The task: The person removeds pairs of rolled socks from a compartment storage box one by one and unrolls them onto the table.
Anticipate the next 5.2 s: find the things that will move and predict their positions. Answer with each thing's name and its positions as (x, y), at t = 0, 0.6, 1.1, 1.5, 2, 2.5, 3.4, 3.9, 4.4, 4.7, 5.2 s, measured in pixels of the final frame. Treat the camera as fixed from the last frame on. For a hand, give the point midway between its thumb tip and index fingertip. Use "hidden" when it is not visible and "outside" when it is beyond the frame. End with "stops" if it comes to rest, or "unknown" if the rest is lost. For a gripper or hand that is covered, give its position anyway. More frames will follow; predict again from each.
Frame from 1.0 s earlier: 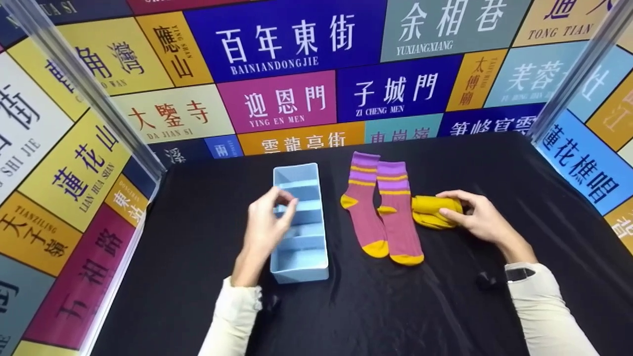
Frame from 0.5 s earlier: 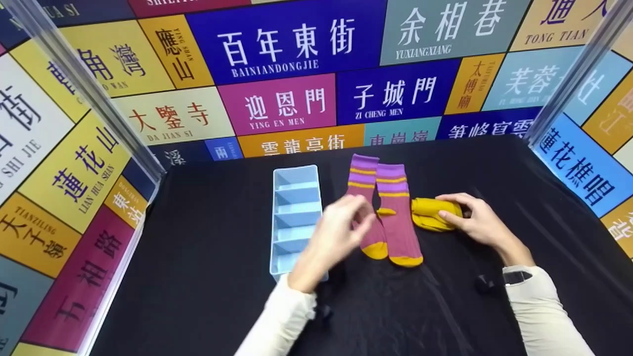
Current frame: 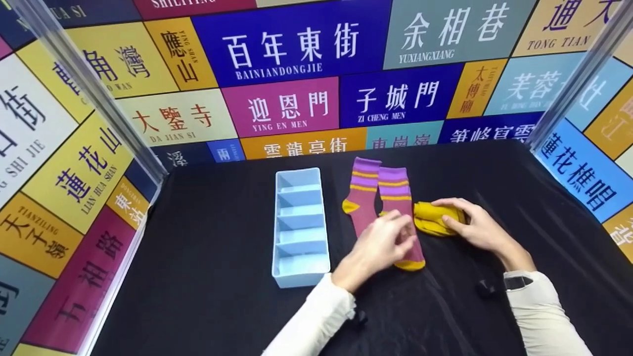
left hand: (418, 232) (438, 241) (440, 244) (440, 247) (439, 248) (438, 250) (439, 251) stops
right hand: (443, 207) (444, 209) (442, 210) (448, 201) (450, 201) (445, 199) (444, 188) (437, 186) (447, 178) (438, 185) (442, 173)

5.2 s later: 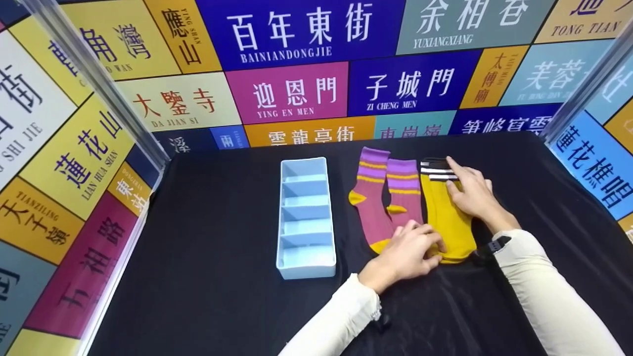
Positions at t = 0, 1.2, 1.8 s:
pair of yellow socks with striped cuffs: (447, 214) (459, 210) (460, 213)
left hand: (448, 251) (454, 251) (464, 253)
right hand: (453, 165) (486, 175) (485, 179)

